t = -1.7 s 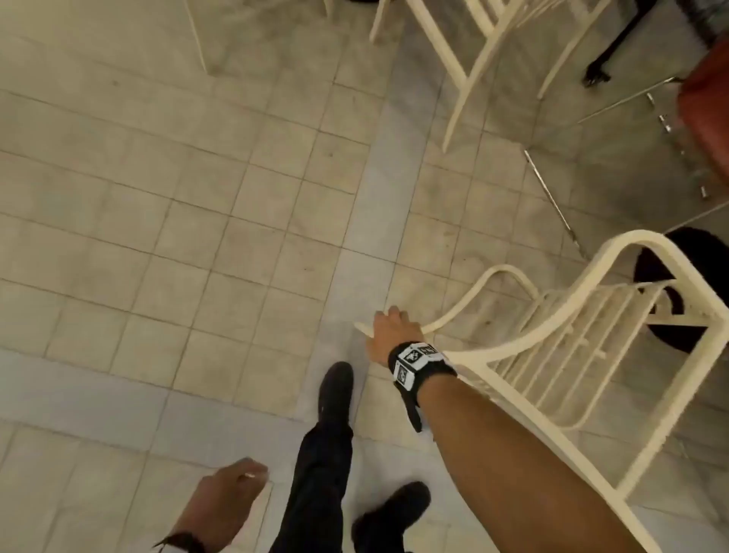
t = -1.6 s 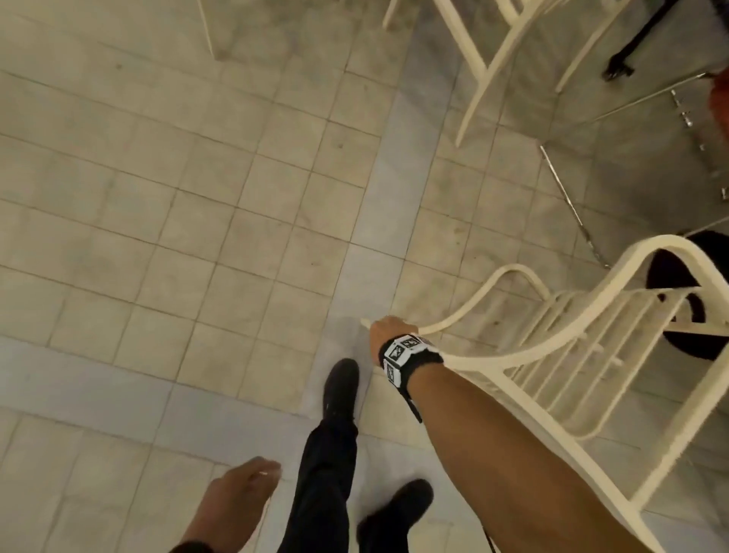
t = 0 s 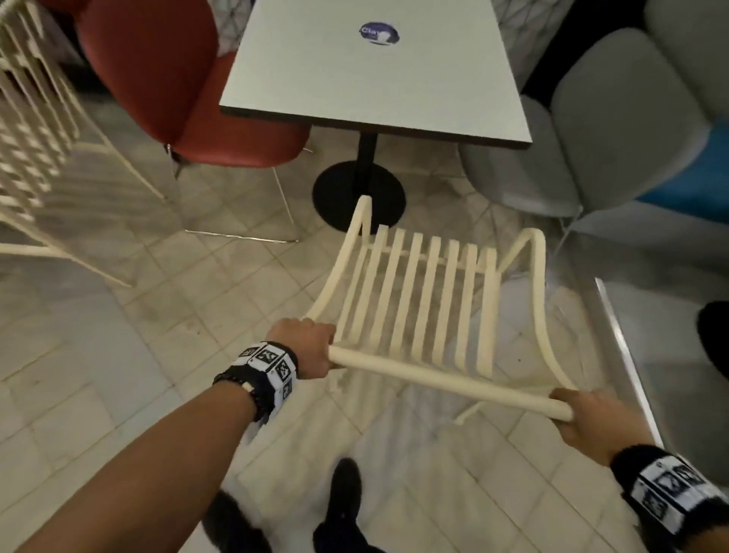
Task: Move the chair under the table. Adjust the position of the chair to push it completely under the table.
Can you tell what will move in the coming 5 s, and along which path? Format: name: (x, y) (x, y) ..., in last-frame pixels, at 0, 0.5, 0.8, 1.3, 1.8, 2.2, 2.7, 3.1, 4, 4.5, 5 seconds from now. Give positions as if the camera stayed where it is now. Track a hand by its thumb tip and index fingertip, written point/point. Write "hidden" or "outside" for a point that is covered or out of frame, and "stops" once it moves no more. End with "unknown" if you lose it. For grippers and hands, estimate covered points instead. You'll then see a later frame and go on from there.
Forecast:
white slatted armchair: (419, 319) (397, 326) (394, 324) (390, 293) (372, 221) (365, 207) (357, 176) (359, 176) (366, 181) (367, 175) (369, 175)
left hand: (345, 364)/(325, 349) (300, 385)/(282, 368) (266, 355)/(237, 359) (245, 340)/(245, 349) (254, 256)/(252, 266) (324, 271)/(296, 264) (311, 214)/(300, 210) (318, 214)/(304, 208) (312, 225)/(299, 221) (315, 213)/(303, 208) (325, 211)/(308, 208)
right hand: (558, 421)/(552, 412) (492, 423)/(498, 412) (527, 396)/(525, 417) (511, 381)/(508, 377) (488, 281)/(487, 290) (463, 315)/(465, 297) (441, 225)/(441, 223) (453, 226)/(456, 227) (453, 237)/(456, 235) (454, 223)/(455, 225) (452, 224)/(456, 222)

